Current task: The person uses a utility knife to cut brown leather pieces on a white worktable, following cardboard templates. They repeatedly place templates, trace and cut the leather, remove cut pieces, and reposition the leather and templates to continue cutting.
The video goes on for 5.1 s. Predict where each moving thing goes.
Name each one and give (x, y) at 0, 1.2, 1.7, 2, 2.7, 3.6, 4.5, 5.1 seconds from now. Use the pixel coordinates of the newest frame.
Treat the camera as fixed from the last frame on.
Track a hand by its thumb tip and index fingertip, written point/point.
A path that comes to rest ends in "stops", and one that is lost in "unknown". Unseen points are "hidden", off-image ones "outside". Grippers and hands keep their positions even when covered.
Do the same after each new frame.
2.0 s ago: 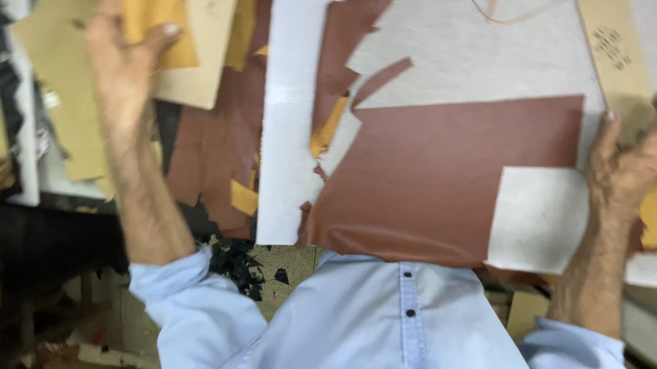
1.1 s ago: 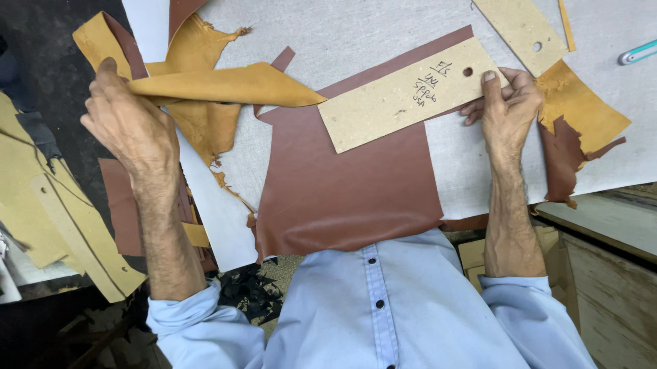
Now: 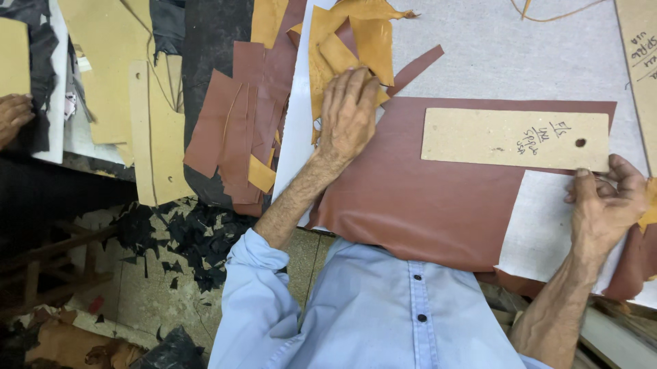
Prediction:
short wide cardboard template: (515, 138) (496, 132) (504, 131) (504, 131) (514, 134) (510, 134) (523, 132) (523, 132)
teal utility knife: outside outside outside outside (642, 192) (586, 168) (614, 180) hidden
brown leather rectangle with yellow back: (347, 64) (350, 84) stops
left hand: (373, 96)/(374, 73) (412, 154)/(420, 111) (409, 150)/(417, 110) (413, 146)/(415, 97) (423, 138)/(436, 122) (449, 124)/(490, 119) (432, 143)/(484, 121) (466, 128)/(517, 116)
right hand: (586, 179)/(608, 165) (567, 169)/(575, 156) outside outside (622, 235)/(654, 195) (576, 172)/(595, 156) (601, 177)/(614, 163) (439, 177)/(427, 157)

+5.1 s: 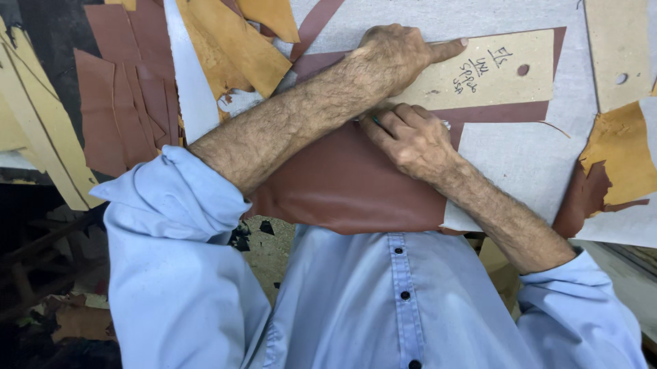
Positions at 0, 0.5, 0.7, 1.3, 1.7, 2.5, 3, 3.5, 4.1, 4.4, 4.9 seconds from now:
short wide cardboard template: (467, 74) (467, 74) (467, 74) (467, 74) (467, 74) (467, 74) (467, 74) (467, 74) (467, 74) (467, 74) outside
teal utility knife: hidden hidden hidden (536, 115) (524, 109) (550, 25) (593, 138) (519, 144) (436, 151) (397, 155) (427, 177)
left hand: (412, 66)/(466, 43) (365, 91)/(441, 54) (363, 91)/(437, 54) (369, 67)/(427, 51) (357, 65)/(423, 46) (389, 79)/(449, 37) (392, 76)/(461, 35) (409, 64)/(486, 42) (417, 79)/(491, 44) (424, 57)/(487, 29) (404, 46)/outside
right hand: (379, 134)/(362, 114) (560, 111)/(547, 98) (618, 116)/(615, 109) (523, 105)/(539, 90) (509, 111)/(528, 90) (551, 47)/(557, 34) (578, 148)/(587, 137) (365, 100)/(369, 91) (364, 149)/(367, 126) (391, 166)/(402, 150) (411, 169)/(420, 160)

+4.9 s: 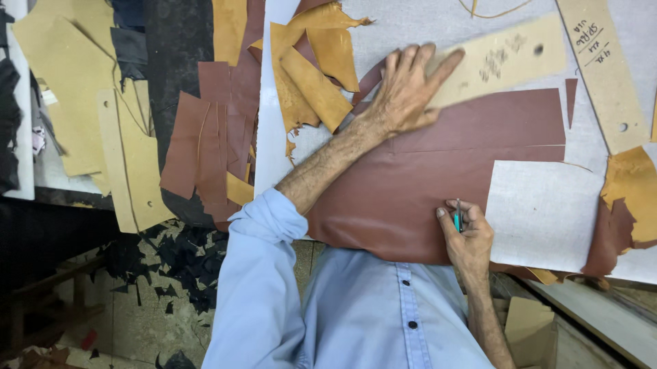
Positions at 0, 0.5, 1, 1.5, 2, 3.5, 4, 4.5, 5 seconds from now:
short wide cardboard template: (488, 64) (453, 31) stops
teal utility knife: (457, 218) (458, 214) (462, 213) (465, 215) (459, 215) (459, 201) (445, 223) (566, 132) (486, 186)
large brown leather hide: (400, 200) (400, 200) (400, 200) (400, 200) (400, 200) (386, 205) (402, 206) stops
brown leather rectangle with yellow back: (316, 89) (316, 89) (316, 89) (316, 89) (316, 89) (316, 89) (316, 89) (324, 90) (420, 146)
brown leather rectangle with yellow back: (480, 123) (480, 123) (480, 123) (480, 123) (480, 123) (277, 106) (385, 214) (466, 126) (493, 129)
left hand: (432, 109)/(454, 47) outside (429, 238)/(431, 214) (356, 126)/(351, 107) (396, 141)/(396, 117) (268, 101)/(277, 87) (370, 201)/(383, 194) (315, 63)/(279, 51) (399, 140)/(405, 125)
right hand: (441, 211)/(449, 204) (441, 209)/(448, 201) (447, 206)/(452, 200) (449, 204)/(454, 202) (446, 205)/(450, 205) (445, 171)/(451, 158) (418, 236)/(421, 223) (534, 129)/(543, 134) (447, 183)/(487, 142)

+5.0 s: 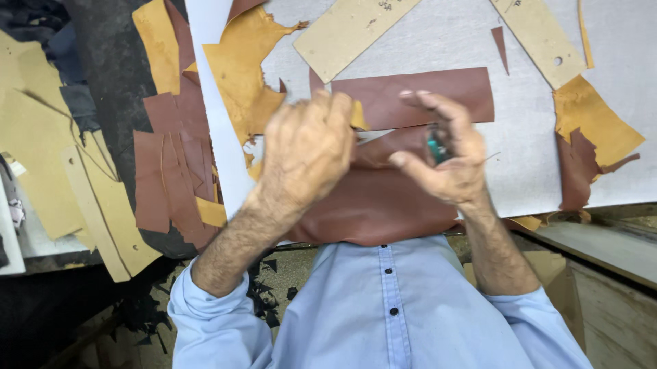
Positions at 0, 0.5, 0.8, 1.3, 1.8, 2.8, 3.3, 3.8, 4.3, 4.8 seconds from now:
teal utility knife: (436, 148) (504, 92) (540, 92) (499, 100) (485, 113) (453, 104) (453, 99) (457, 140) (541, 124) outside
brown leather rectangle with yellow back: (354, 123) (415, 114) (443, 45) (415, 96) (417, 94) hidden hidden hidden hidden hidden
brown leather rectangle with yellow back: (413, 97) (413, 97) (413, 97) (450, 123) (435, 108) hidden hidden hidden hidden hidden
ragged brown and yellow leather offcut: (244, 62) (244, 62) (244, 62) (244, 62) (244, 62) (244, 62) outside (362, 68) (406, 87) (490, 96)
left hand: (339, 123)/(337, 107) (358, 109)/(357, 96) (340, 85)/(353, 71) (347, 137)/(356, 115) (410, 112)/(417, 54) outside outside (411, 170)/(408, 144) (282, 123)/(236, 94) (259, 63)/(263, 55)
right hand: (401, 154)/(426, 105) (479, 107)/(492, 97) (519, 80)/(520, 81) (473, 111)/(504, 96) (475, 108)/(480, 91) (433, 99)/(445, 102) (431, 89)/(438, 92) (430, 134)/(432, 125) (520, 115)/(521, 115) outside/(653, 120)

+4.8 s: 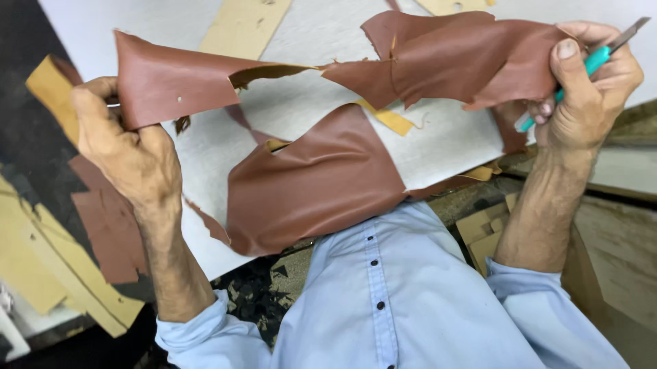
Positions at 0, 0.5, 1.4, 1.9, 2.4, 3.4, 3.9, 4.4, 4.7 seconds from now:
teal utility knife: (587, 68) (611, 71) (391, 149) (465, 163) (498, 124) (389, 176) (493, 40) (420, 119) (416, 120)
large brown leather hide: (313, 184) (313, 184) (311, 176) (317, 178) (311, 185) (263, 141) (229, 123) (205, 114) (205, 114)
ragged brown and yellow leather offcut: (380, 70) (505, 71) (489, 87) (489, 87) (488, 76) (455, 73) stops
left hand: (147, 100)/(146, 92) (444, 77)/(457, 9) (365, 158)/(359, 156) (350, 147)/(338, 136) (398, 118)/(404, 105) (167, 85)/(161, 80) (108, 113)/(83, 107) (234, 132)/(233, 110) (247, 142)/(242, 118)
right hand: (561, 46)/(556, 46) (579, 62)/(589, 46) (402, 168)/(391, 146) (455, 160)/(468, 137) (482, 116)/(500, 129) (371, 187)/(370, 168) (458, 37)/(476, 8) (408, 122)/(413, 103) (401, 121)/(408, 103)

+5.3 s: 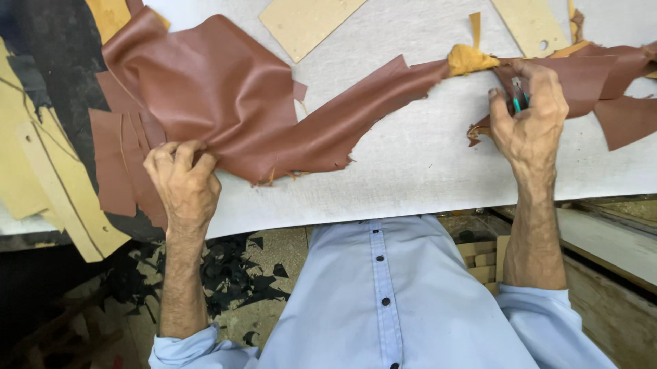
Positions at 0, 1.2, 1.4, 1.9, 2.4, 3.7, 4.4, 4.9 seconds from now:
teal utility knife: (517, 99) (602, 120) (615, 124) (583, 144) (453, 197) (492, 137) (521, 150) (540, 158)
large brown leather hide: (226, 103) (363, 102) (365, 108) (366, 108) (263, 91) (262, 96) (552, 49) (277, 103)
left hand: (207, 157)/(212, 157) (347, 186)/(352, 168) (345, 204)/(349, 183) (267, 159)/(256, 161) (156, 104)/(121, 72) (217, 135)/(197, 121) unknown

